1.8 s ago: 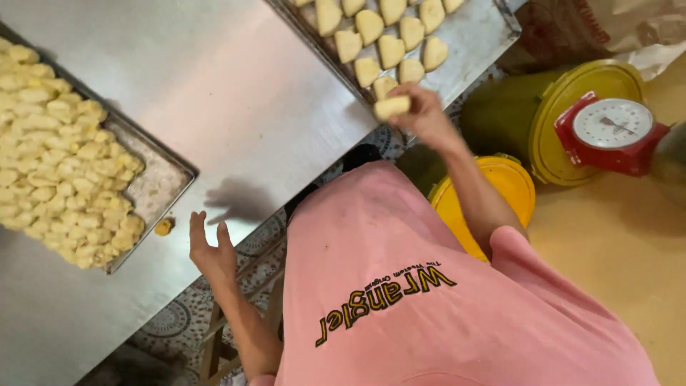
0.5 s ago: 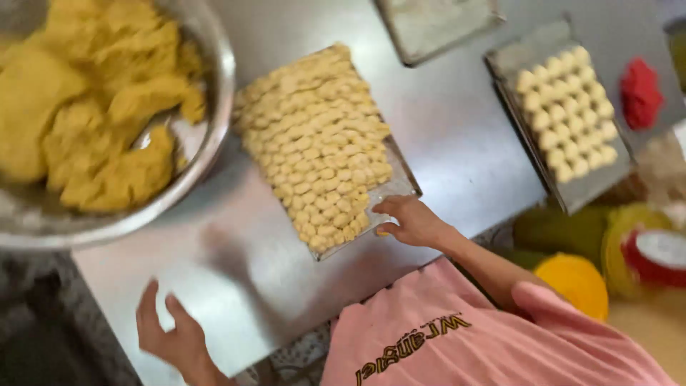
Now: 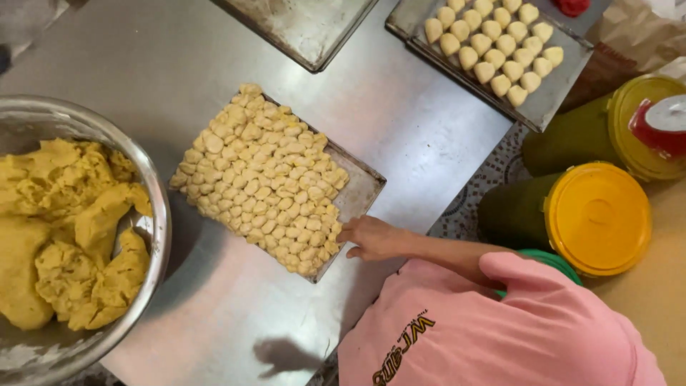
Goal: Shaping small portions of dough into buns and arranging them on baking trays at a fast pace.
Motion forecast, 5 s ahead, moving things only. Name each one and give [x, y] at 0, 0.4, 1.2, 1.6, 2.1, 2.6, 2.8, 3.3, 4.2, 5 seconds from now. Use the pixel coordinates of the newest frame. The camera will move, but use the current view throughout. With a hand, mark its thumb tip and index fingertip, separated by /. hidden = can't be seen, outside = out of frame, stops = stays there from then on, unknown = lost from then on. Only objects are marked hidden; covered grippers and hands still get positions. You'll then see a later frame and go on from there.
rough lump of yellow filling: [107, 287] [107, 287] [107, 287] [130, 274] [135, 267] [235, 235] [348, 238] [353, 272] [347, 268] [309, 320]
log of yellow filling: hidden hidden hidden hidden hidden hidden hidden hidden [412, 150] [427, 149]
right hand: [346, 257]/[341, 243] [307, 270]/[302, 255] [112, 300]/[89, 252] [140, 292]/[111, 258] [134, 267]/[137, 246] [270, 233]/[252, 212] [366, 252]/[349, 221] [367, 252]/[365, 226] [397, 171]/[398, 153] [434, 153]/[423, 138]

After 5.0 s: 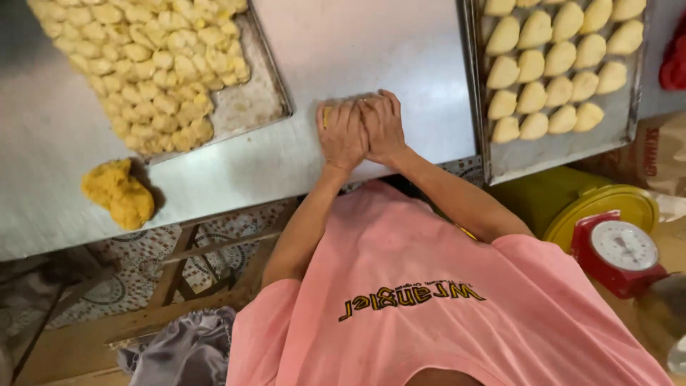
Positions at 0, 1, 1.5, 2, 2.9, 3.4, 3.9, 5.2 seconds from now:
log of yellow filling: [357, 118] [342, 91] [358, 135] [298, 149] [286, 158] stops
pale dough bun: hidden hidden hidden hidden hidden [162, 103] [334, 125] [371, 132]
small ball of yellow filling: hidden hidden hidden hidden [382, 149] [355, 138] [387, 127] [411, 132]
left hand: [363, 120]/[361, 103] [356, 29]/outside [363, 170]/[366, 140] [320, 165]/[319, 140] [189, 118]/[179, 108] [171, 112]/[169, 95] [319, 126]/[316, 116] [371, 129]/[371, 124]
right hand: [360, 128]/[359, 103] [356, 38]/outside [396, 156]/[395, 125] [331, 149]/[326, 130] [376, 141]/[383, 136] [339, 142]/[348, 135] [378, 122]/[376, 118] [398, 149]/[402, 118]

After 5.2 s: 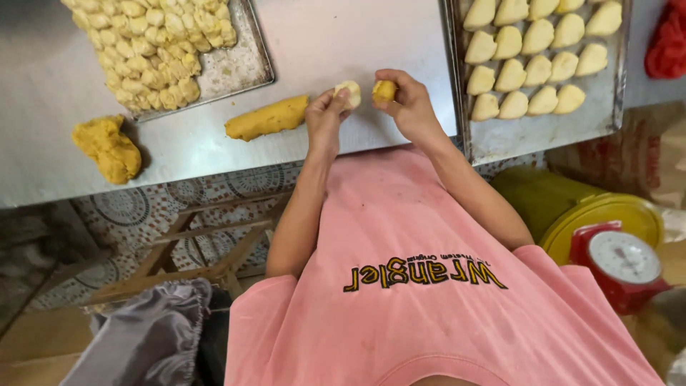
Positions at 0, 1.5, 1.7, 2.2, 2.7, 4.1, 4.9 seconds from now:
pale dough bun: [347, 94] [363, 98] [392, 118] [385, 108] [380, 102] [385, 106] [588, 119]
small ball of yellow filling: [384, 91] [365, 94] hidden hidden hidden hidden hidden
left hand: [347, 89]/[348, 87] [362, 81]/[379, 75] [391, 98]/[407, 87] [419, 90]/[408, 67] [388, 131]/[359, 89] [274, 138]/[284, 125] [297, 156]/[299, 144]
right hand: [370, 108]/[374, 77] [364, 114]/[372, 95] [389, 122]/[408, 87] [415, 121]/[422, 85] [383, 108]/[385, 71] [389, 80]/[399, 52] [582, 122]/[595, 107]

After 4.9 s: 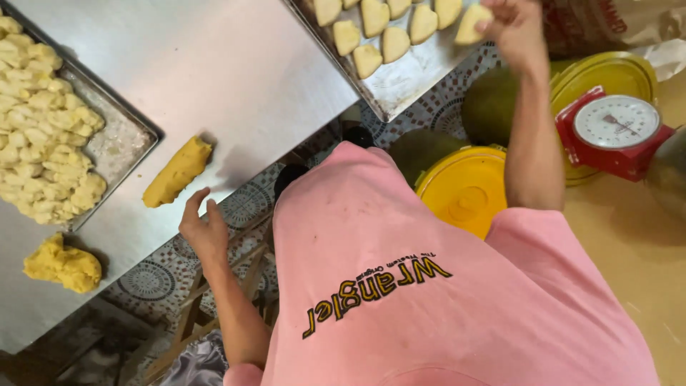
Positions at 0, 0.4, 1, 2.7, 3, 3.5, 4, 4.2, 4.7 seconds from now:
log of yellow filling: [178, 172] [178, 172] [178, 173] [112, 224] [112, 218] stops
pale dough bun: [473, 25] outside stops
short roll of yellow filling: hidden hidden hidden [189, 83] [226, 133] [193, 170] [139, 185] [143, 195] [143, 195]
small ball of yellow filling: hidden hidden hidden hidden hidden hidden [193, 140] [213, 155] [204, 184]
left hand: [210, 203]/[208, 190] [191, 203]/[180, 193] [201, 189]/[149, 162] [126, 215]/[109, 209] [218, 168]/[194, 144] [183, 185]/[165, 173] [145, 198]/[111, 186] [42, 173]/[23, 159] [48, 197]/[47, 188]
right hand: [472, 30]/[476, 7] outside [185, 181]/[176, 153] [145, 76]/[150, 47] [225, 170]/[206, 135] [187, 181]/[175, 168] [190, 144]/[184, 132] [209, 151]/[206, 144] [192, 177]/[194, 175]

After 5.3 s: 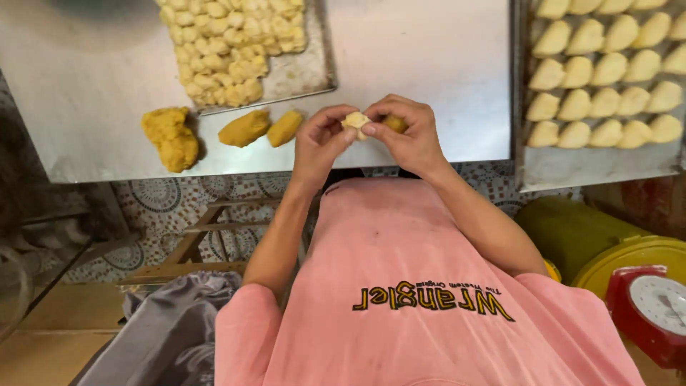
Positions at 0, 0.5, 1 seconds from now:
small ball of yellow filling: [394, 124] [423, 130] [344, 131]
small pale dough piece: [356, 122] [395, 129] [339, 121]
left hand: [359, 134]/[354, 106] [397, 126]/[395, 133] [351, 136]/[344, 119]
right hand: [359, 128]/[364, 114] [404, 143]/[411, 119] [348, 144]/[346, 103]

